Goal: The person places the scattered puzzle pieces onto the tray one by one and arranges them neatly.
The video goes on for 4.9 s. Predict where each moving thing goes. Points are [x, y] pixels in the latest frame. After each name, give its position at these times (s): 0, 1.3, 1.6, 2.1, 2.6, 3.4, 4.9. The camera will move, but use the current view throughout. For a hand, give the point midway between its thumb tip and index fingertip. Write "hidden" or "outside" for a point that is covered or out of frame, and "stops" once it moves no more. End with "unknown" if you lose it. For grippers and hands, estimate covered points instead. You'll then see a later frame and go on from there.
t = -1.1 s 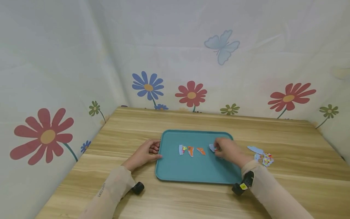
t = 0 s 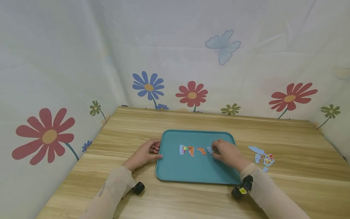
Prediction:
right hand: [209, 151] [233, 144] [239, 145] [247, 150] [250, 156] [252, 159] [251, 155]

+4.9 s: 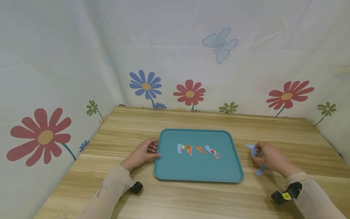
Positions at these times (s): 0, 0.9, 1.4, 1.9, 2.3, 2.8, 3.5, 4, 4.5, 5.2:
small light blue puzzle piece: [254, 153] [234, 147] [225, 148] [221, 149] stops
right hand: [249, 154] [230, 148] [221, 148] [216, 149] [216, 149] [222, 143] [237, 143] [248, 148] [255, 154] [259, 156]

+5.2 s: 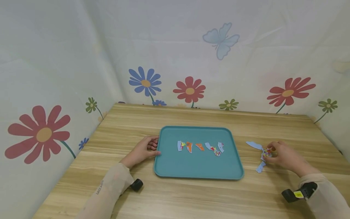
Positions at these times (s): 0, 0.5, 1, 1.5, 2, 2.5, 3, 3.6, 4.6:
large multicolored puzzle piece: [268, 153] [267, 153] [267, 154] [267, 154] [268, 153] [268, 150] [258, 144] [231, 144] [196, 160]
right hand: [259, 153] [258, 153] [258, 154] [259, 154] [260, 154] [260, 151] [250, 145] [224, 145] [192, 160]

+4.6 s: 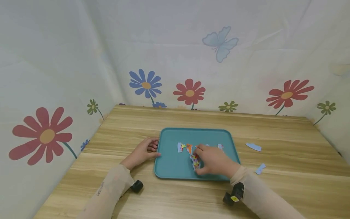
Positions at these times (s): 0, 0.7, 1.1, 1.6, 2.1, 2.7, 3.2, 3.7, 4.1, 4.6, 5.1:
right hand: [192, 161] [188, 165] [191, 159] [203, 149] [220, 145] [240, 150] [248, 157] [252, 163] [254, 167] stops

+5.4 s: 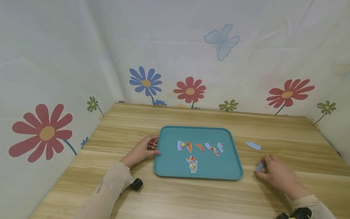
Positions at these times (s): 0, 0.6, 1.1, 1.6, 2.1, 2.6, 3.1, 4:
narrow light blue strip puzzle piece: [260, 167] [261, 167] [261, 167] [259, 159] [245, 155] [229, 157] [218, 162] [208, 164]
right hand: [252, 167] [252, 167] [254, 166] [252, 159] [238, 155] [224, 156] [212, 160] [202, 162]

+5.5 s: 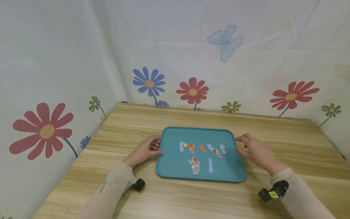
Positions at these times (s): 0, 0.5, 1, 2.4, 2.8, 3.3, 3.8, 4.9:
pointed light blue puzzle piece: [256, 147] [256, 147] [255, 146] [255, 147] [256, 146] [257, 147] [253, 150] [233, 160]
right hand: [231, 144] [239, 142] [245, 146] [249, 148] [250, 147] [250, 148] [246, 150] [227, 159]

